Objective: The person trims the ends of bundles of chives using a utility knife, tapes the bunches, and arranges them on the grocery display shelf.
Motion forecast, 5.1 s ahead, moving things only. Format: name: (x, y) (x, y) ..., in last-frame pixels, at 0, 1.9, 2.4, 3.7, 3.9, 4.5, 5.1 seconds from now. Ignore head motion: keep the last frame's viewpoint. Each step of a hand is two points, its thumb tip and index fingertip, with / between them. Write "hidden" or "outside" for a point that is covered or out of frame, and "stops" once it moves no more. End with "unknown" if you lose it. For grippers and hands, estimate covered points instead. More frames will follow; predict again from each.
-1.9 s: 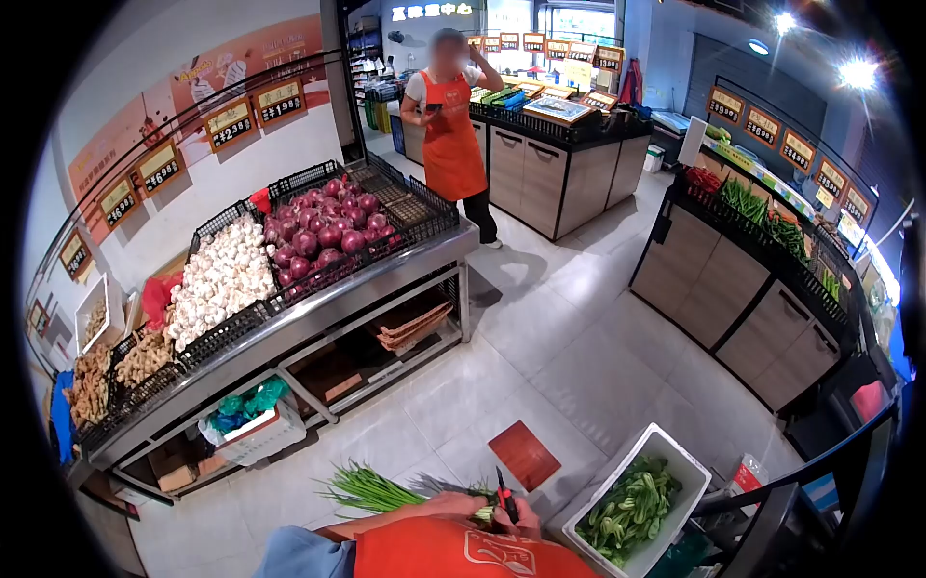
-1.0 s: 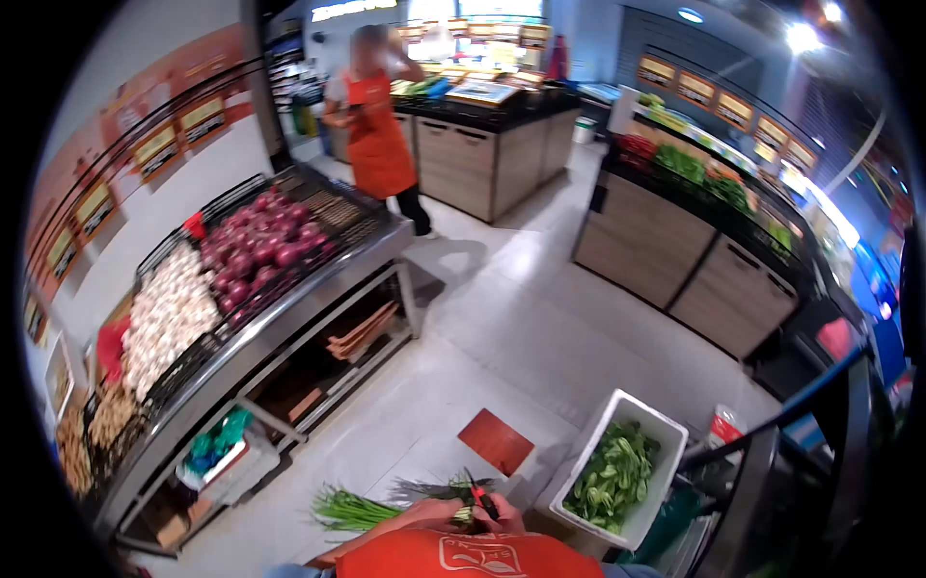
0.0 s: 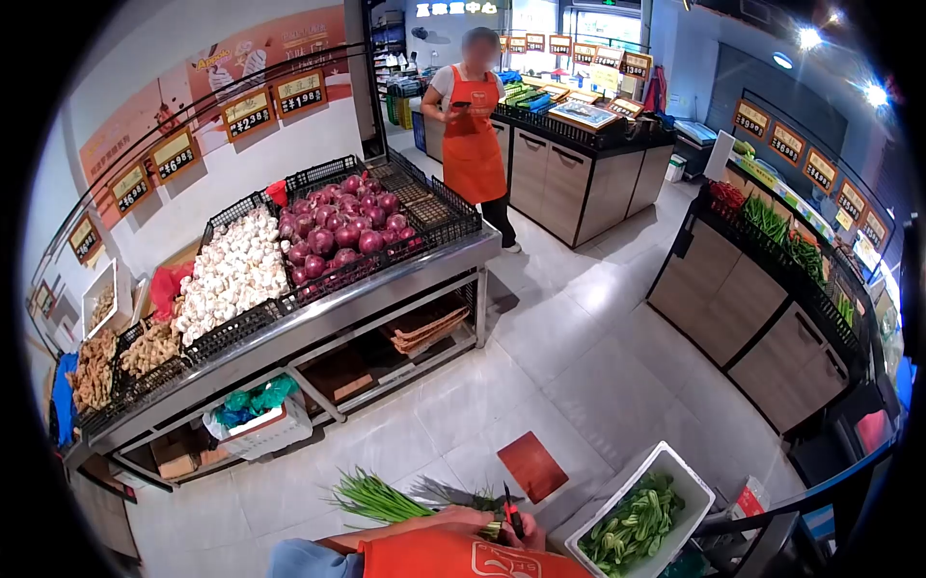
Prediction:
red and black utility knife: (512, 514) hidden (486, 526) (408, 427) (422, 446) (455, 488) (483, 489)
bunch of green chives: (405, 507) hidden (389, 503) (347, 409) (356, 433) (392, 494) (409, 444)
left hand: (493, 534)/(493, 531) (481, 497)/(480, 492) (457, 511)/(456, 503) (378, 412)/(380, 406) (389, 441)/(391, 430) (420, 498)/(421, 494) (459, 472)/(455, 455)
right hand: (499, 524)/(511, 520) (492, 513)/(498, 510) (479, 536)/(483, 531) (408, 439)/(416, 426) (424, 461)/(431, 450) (459, 500)/(471, 482) (473, 498)/(489, 486)

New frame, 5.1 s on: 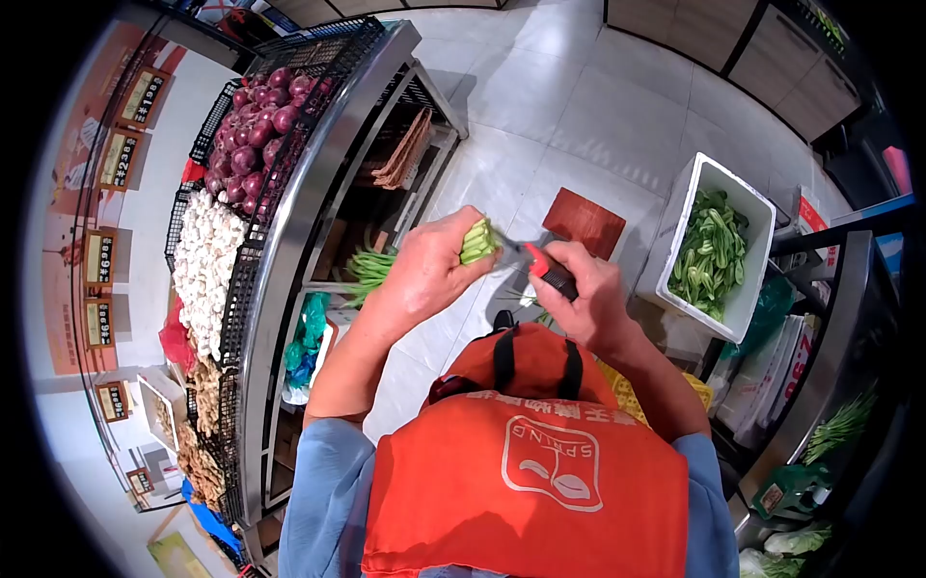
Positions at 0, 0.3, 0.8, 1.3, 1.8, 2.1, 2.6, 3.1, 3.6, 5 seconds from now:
red and black utility knife: (541, 264) (522, 250) (547, 248) (525, 236) (575, 251) (588, 266) (533, 171) (493, 121) (558, 189) (615, 391)
bunch of green chives: (412, 263) (402, 263) (398, 256) (415, 298) (451, 301) (456, 302) (435, 184) (421, 149) (483, 163) (622, 338)
left hand: (496, 258)/(477, 239) (480, 242)/(470, 217) (481, 235)/(474, 216) (512, 295)/(505, 269) (551, 304)/(547, 282) (564, 304)/(560, 284) (491, 164)/(491, 155) (476, 148)/(489, 131) (515, 204)/(543, 185) (624, 376)/(633, 374)
right hand: (536, 285)/(546, 256) (534, 275)/(542, 244) (544, 270)/(550, 273) (516, 259)/(519, 259) (562, 275)/(560, 276) (580, 274)/(589, 268) (511, 190)/(519, 194) (465, 136)/(487, 126) (522, 191)/(543, 189) (611, 389)/(609, 393)

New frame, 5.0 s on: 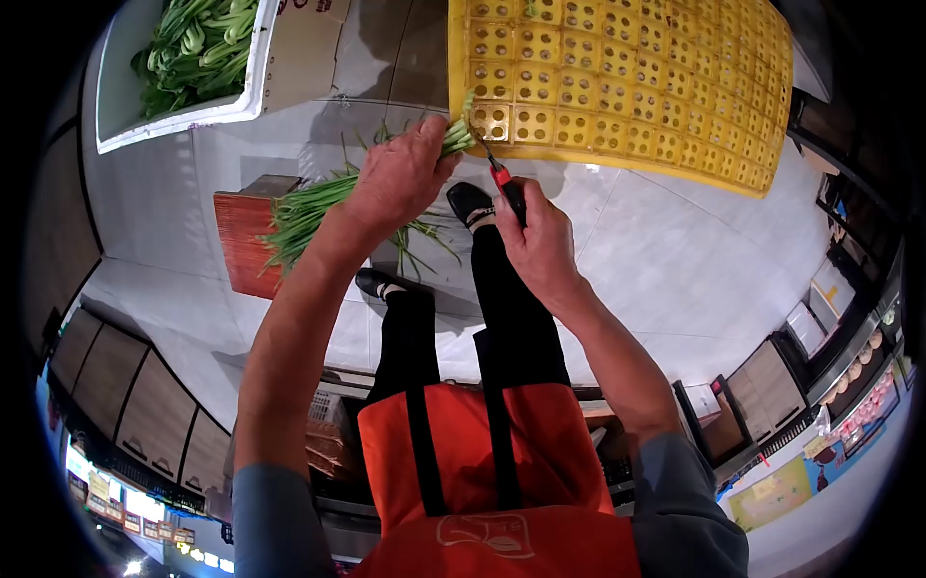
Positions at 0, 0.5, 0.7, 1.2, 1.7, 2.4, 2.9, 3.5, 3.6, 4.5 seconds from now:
red and black utility knife: (502, 179) (503, 173) (535, 266) (593, 494) hidden hidden hidden hidden hidden (672, 248)
bunch of green chives: (354, 191) (346, 199) (334, 307) (147, 557) hidden hidden hidden hidden hidden hidden
left hand: (454, 156)/(441, 126) (448, 168)/(428, 148) (371, 312)/(349, 280) unknown
right hand: (497, 202)/(511, 197) (492, 202)/(507, 205) (507, 300)/(510, 311) (557, 534)/(566, 507) (867, 469)/(855, 425) unknown

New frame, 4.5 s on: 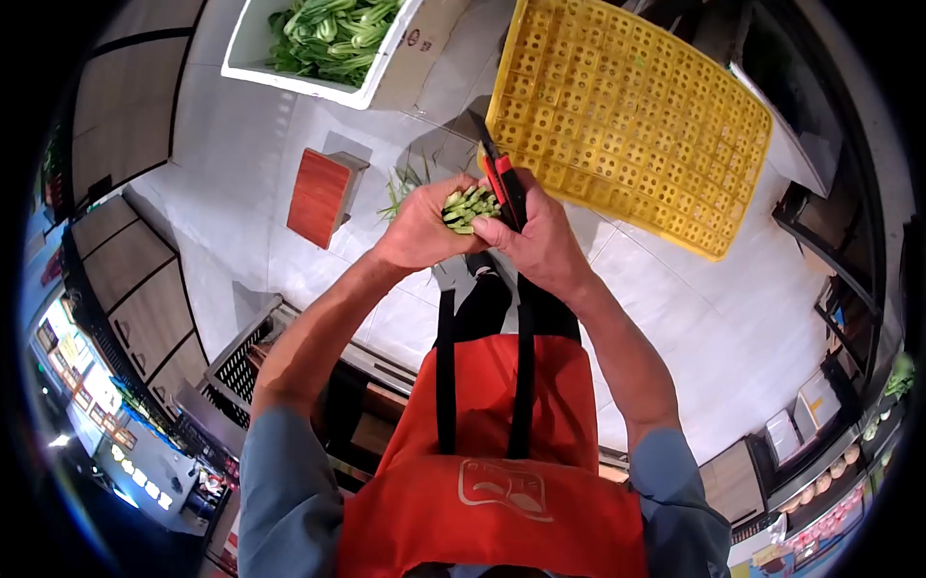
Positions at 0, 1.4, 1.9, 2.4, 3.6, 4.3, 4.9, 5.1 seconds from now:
red and black utility knife: (499, 176) (505, 190) (503, 185) (499, 180) (505, 189) (499, 179) (497, 177) (514, 189)
bunch of green chives: (460, 211) (437, 190) (433, 193) (433, 191) (428, 190) (429, 189) (427, 192) (429, 198)
left hand: (484, 237)/(482, 213) (486, 169)/(471, 164) (486, 173)/(471, 164) (487, 172)/(472, 163) (482, 176)/(472, 162) (481, 175)/(471, 163) (475, 174)/(472, 166) (483, 185)/(472, 174)
right hand: (477, 222)/(490, 181) (506, 206)/(515, 189) (504, 202)/(513, 187) (504, 195)/(513, 191) (508, 209)/(518, 205) (502, 198)/(513, 193) (501, 192)/(511, 192) (510, 203)/(522, 202)

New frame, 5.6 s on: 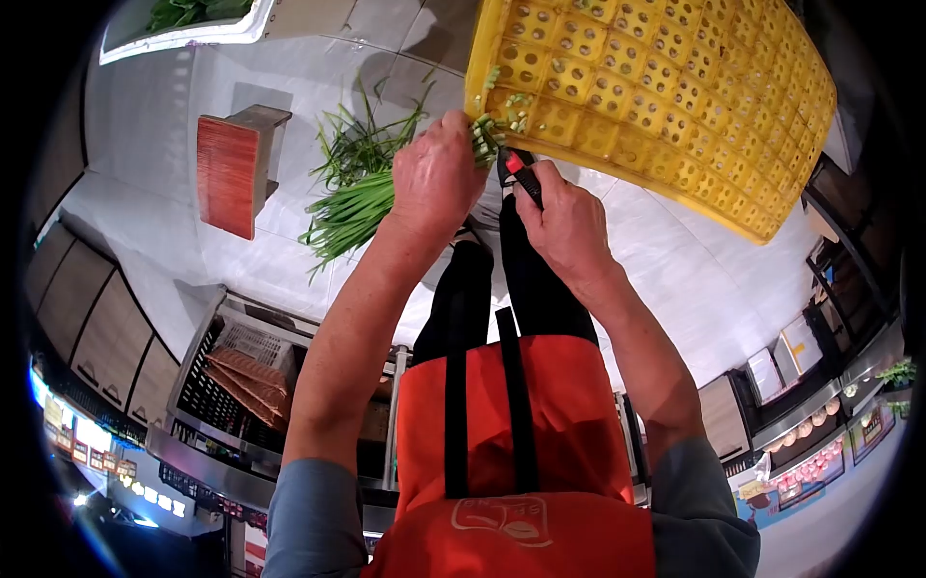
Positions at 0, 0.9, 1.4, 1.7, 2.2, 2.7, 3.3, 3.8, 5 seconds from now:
red and black utility knife: (518, 169) (499, 151) (499, 149) (527, 171) (513, 164) (505, 157) (507, 220) hidden (752, 504)
bunch of green chives: (391, 188) (379, 189) (393, 189) (445, 192) (443, 170) (426, 238) (322, 313) (181, 569) hidden
left hand: (479, 155)/(458, 132) (471, 150)/(451, 137) (471, 153)/(455, 131) (481, 157)/(465, 146) (483, 155)/(467, 136) (460, 176)/(454, 179) (360, 340)/(345, 302) outside unknown
right hand: (521, 192)/(536, 183) (513, 185)/(526, 174) (508, 182)/(522, 172) (521, 191)/(537, 181) (524, 193)/(538, 177) (515, 189)/(533, 173) (437, 304)/(444, 257) unknown

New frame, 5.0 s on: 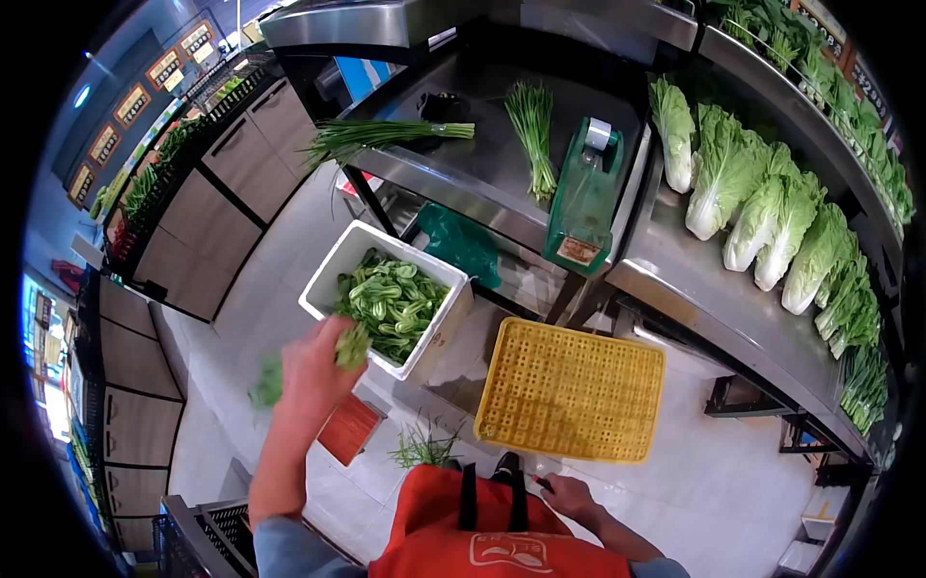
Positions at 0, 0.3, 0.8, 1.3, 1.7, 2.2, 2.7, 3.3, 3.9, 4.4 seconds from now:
red and black utility knife: (543, 483) (571, 458) (548, 396) (544, 383) (536, 393) (554, 451) (531, 467) (504, 450) (497, 450) (493, 448)
bunch of green chives: (311, 364) (360, 184) (427, 123) (419, 125) (419, 125) (419, 125) hidden hidden hidden hidden
bunch of green chives: (534, 137) (534, 137) (534, 137) (537, 143) (504, 96) (451, 332) (464, 426) (464, 440) stops
left hand: (361, 356)/(351, 329) (443, 178)/(451, 151) (493, 161)/(507, 127) (537, 164)/(551, 167) (529, 94)/(547, 65) (487, 315)/(472, 275) (488, 432)/(480, 425) (478, 439)/(471, 435) stops
right hand: (541, 490)/(546, 484) (566, 464)/(575, 461) (542, 403)/(553, 408) (538, 390)/(548, 395) (532, 399)/(541, 402) (553, 459)/(558, 452) (530, 475)/(535, 471) (502, 457)/(506, 451) (495, 456)/(499, 450) (493, 455)/(497, 447)

